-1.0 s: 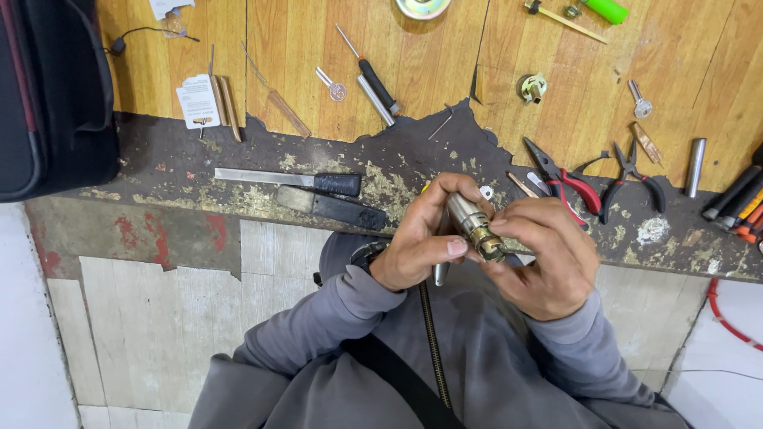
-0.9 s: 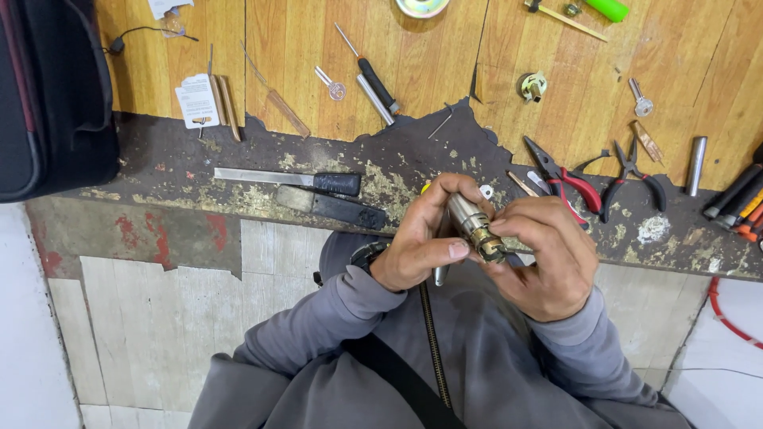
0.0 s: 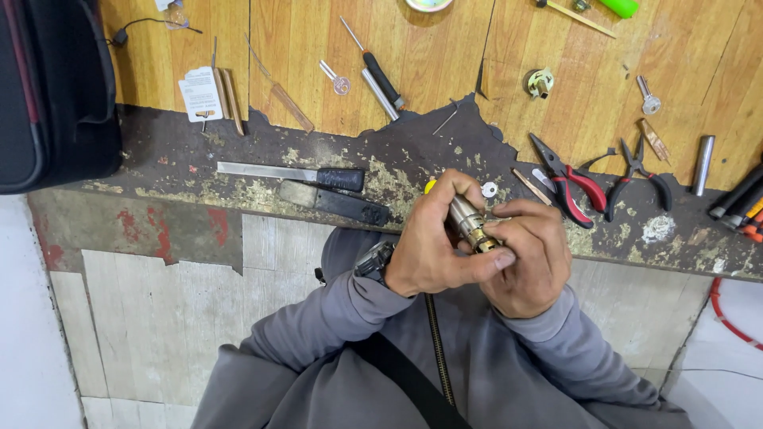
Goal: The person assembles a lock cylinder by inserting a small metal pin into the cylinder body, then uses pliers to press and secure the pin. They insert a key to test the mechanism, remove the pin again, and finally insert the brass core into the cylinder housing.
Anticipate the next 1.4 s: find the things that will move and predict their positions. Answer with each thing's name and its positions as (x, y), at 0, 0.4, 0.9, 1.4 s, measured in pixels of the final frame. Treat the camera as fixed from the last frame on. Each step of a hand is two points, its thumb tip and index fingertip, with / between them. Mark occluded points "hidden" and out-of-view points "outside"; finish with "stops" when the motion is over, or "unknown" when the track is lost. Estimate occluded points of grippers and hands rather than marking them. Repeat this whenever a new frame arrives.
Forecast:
metal lock cylinder with brass core: (473, 226) (457, 219) (403, 201) (449, 206)
left hand: (502, 260)/(478, 210) (484, 244)/(471, 202) (411, 216)/(413, 186) (467, 228)/(464, 189)
right hand: (495, 231)/(490, 222) (462, 243)/(476, 217) (566, 188)/(571, 184) (530, 203)/(535, 198)

